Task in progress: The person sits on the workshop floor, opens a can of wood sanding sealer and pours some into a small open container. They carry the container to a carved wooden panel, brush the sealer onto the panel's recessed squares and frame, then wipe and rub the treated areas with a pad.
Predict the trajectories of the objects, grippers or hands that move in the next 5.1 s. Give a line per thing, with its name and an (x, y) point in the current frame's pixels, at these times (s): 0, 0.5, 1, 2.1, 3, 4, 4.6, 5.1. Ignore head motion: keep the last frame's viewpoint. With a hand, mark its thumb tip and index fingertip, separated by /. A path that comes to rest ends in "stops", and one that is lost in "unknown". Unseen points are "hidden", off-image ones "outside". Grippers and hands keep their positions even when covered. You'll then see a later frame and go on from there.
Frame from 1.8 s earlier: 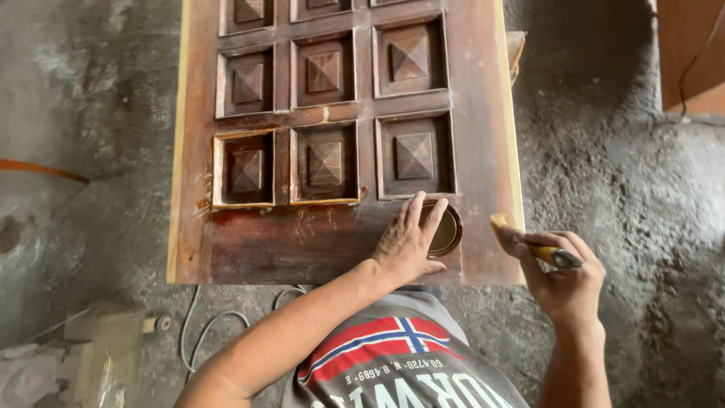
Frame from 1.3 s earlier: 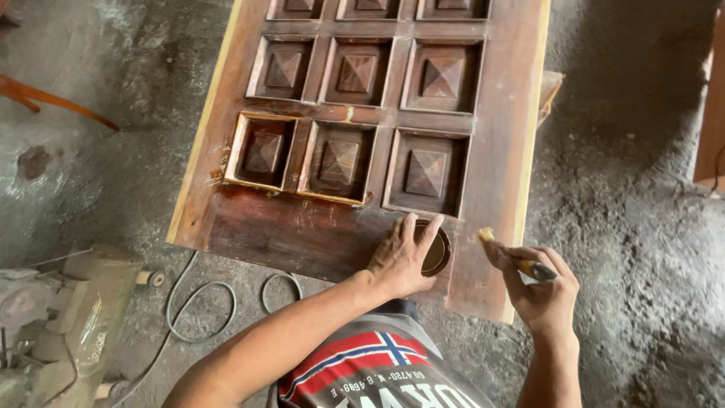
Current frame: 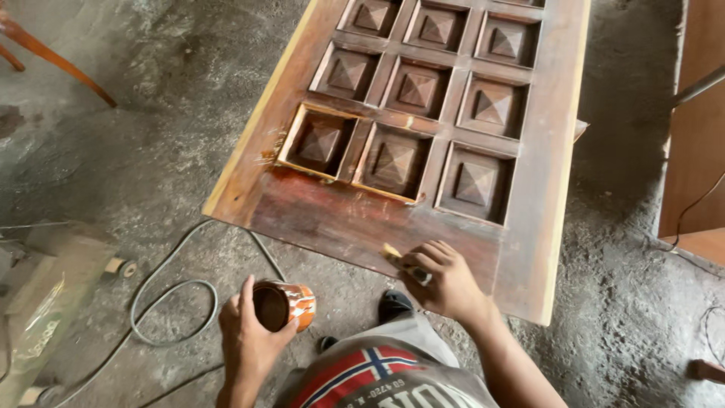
small orange sealer can: (283, 307) (321, 294) (326, 297) (348, 288) (343, 292) (315, 321) (315, 315) (322, 311)
yellow-handled paintbrush: (407, 264) (424, 236) (409, 228) (416, 233) (432, 127) (372, 99) (349, 145) (336, 195)
left hand: (295, 322)/(249, 277) (334, 313)/(281, 273) (340, 316)/(285, 281) (362, 309)/(315, 269) (360, 311)/(309, 276) (335, 332)/(274, 314) (336, 323)/(274, 308) (340, 326)/(281, 302)
right hand: (403, 276)/(405, 265) (423, 249)/(426, 238) (411, 241)/(408, 228) (426, 233)/(417, 224) (434, 129)/(433, 129) (373, 92)/(378, 100) (351, 137)/(355, 135) (353, 197)/(360, 194)

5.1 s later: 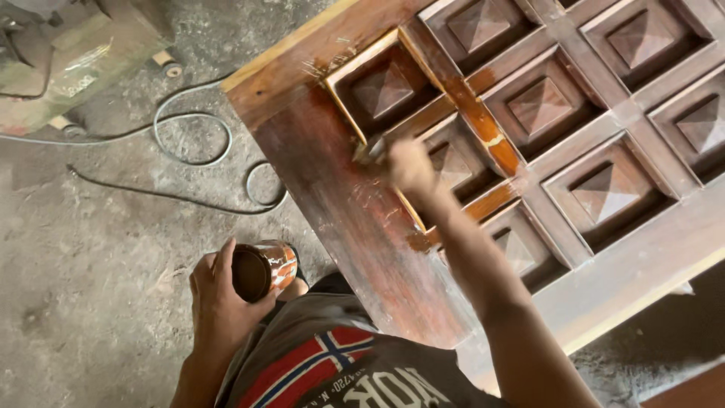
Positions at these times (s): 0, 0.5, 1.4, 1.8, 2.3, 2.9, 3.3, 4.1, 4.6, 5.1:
small orange sealer can: (263, 270) (283, 250) (186, 169) (83, 140) (14, 161) outside outside outside outside outside
yellow-handled paintbrush: (373, 153) (415, 142) (373, 179) (257, 149) (148, 66) outside outside outside outside outside
left hand: (272, 292)/(229, 238) (291, 275)/(251, 215) (200, 192)/(166, 122) (109, 164)/(56, 99) (58, 176)/outside (1, 272)/outside outside outside outside unknown
right hand: (387, 167)/(397, 169) (414, 144)/(413, 149) (367, 182)/(378, 177) (262, 153)/(269, 148) (161, 82)/(160, 70) outside outside outside outside outside

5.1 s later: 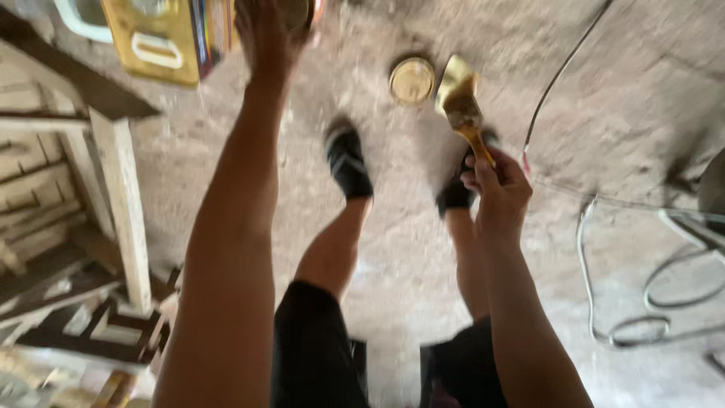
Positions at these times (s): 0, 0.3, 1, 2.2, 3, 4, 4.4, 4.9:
small orange sealer can: (292, 46) (288, 8) (288, 8) (288, 8) (288, 8) hidden hidden hidden
yellow-handled paintbrush: (470, 127) (480, 102) (442, 108) (348, 30) (291, 23) hidden hidden hidden
round gold can lid: (412, 80) (412, 80) (401, 110) (283, 2) (283, 2) hidden hidden hidden
yellow-and-gray sanding pad: (455, 82) (455, 82) (455, 82) (455, 82) (441, 99) outside outside outside
right hand: (480, 155)/(484, 140) (492, 137)/(488, 125) (466, 143)/(461, 131) (367, 46)/(361, 38) (430, 98)/(436, 88) outside outside outside

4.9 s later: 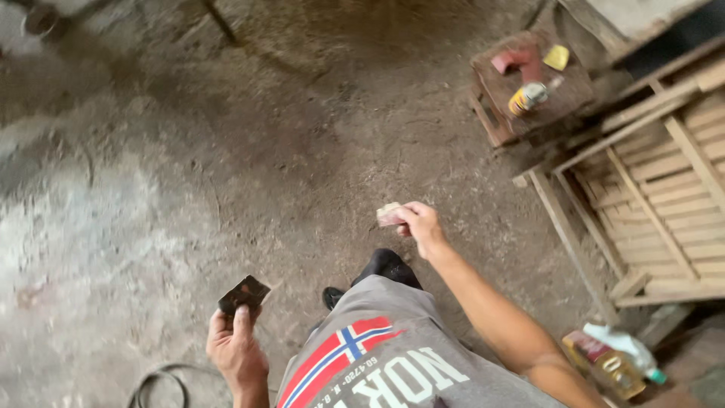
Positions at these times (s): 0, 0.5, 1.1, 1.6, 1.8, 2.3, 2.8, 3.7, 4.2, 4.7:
yellow-and-gray sanding pad: (244, 296) (274, 237) (242, 178) (159, 213) (127, 215) (18, 296) outside outside outside outside
dark square sandpaper piece: (245, 296) (273, 238) (244, 180) (165, 213) (132, 209) outside outside outside outside hidden
pale pink sandpaper scrap: (390, 214) (465, 162) (505, 61) hidden hidden hidden hidden hidden hidden hidden
left hand: (243, 308)/(238, 298) (268, 242)/(271, 237) (247, 187)/(246, 179) (167, 223)/(168, 209) (137, 226)/(138, 213) (28, 295)/(31, 287) outside outside outside outside
right hand: (397, 212)/(395, 213) (467, 162)/(467, 163) (427, 75)/(428, 82) (168, 204)/(141, 188) (121, 201)/(105, 196) outside outside outside outside outside

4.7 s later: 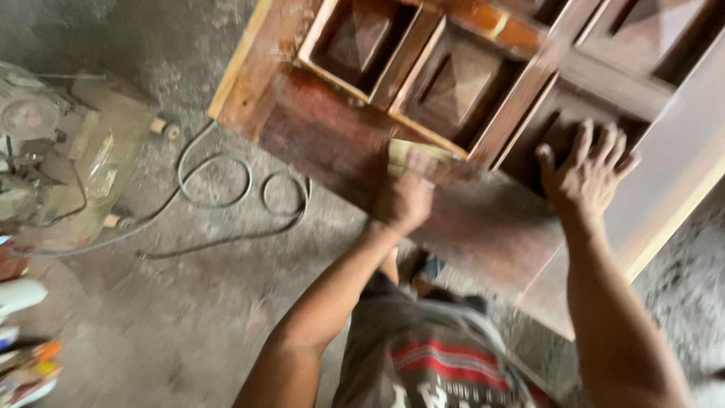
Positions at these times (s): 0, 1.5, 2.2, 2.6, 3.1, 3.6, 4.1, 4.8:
yellow-and-gray sanding pad: (417, 160) (250, 67) (390, 92) (414, 51) (560, 57) (465, 2) (446, 65) (422, 147)
left hand: (410, 182)/(401, 157) (275, 68)/(271, 48) (412, 96)/(420, 78) (435, 63)/(445, 33) (562, 54)/(574, 26) outside outside (441, 164)/(442, 136)
right hand: (541, 154)/(591, 125) (554, 167)/(603, 143) (544, 165)/(598, 132) (543, 159)/(595, 131) (543, 158)/(597, 129) (539, 161)/(592, 132) (540, 163)/(591, 136) (540, 157)/(591, 132)

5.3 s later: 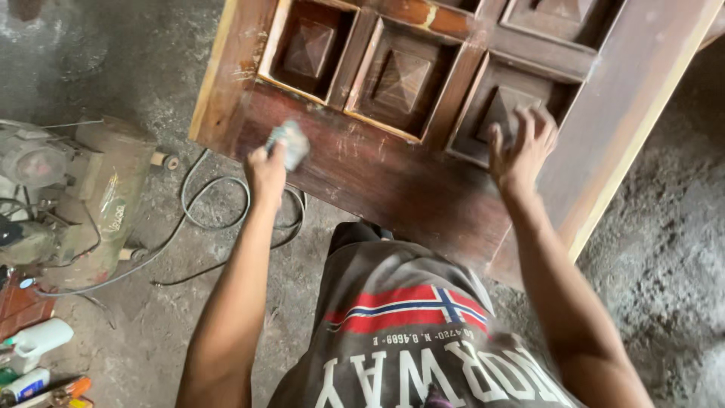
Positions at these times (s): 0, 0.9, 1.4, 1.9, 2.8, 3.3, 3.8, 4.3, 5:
yellow-and-gray sanding pad: (288, 144) (389, 172) (402, 192) (444, 133) (438, 39) (485, 61) (483, 79) (495, 46) (480, 72)
left hand: (294, 140)/(298, 146) (365, 166)/(371, 165) (399, 164)/(388, 164) (338, 107)/(306, 88) (339, 118)/(309, 98) stops
right hand: (487, 130)/(510, 109) (432, 162)/(434, 160) (420, 175)/(400, 177) (452, 144)/(446, 115) (449, 62)/(443, 29) (483, 73)/(468, 57) (491, 71)/(477, 67) (488, 63)/(487, 50) (474, 83)/(479, 60)

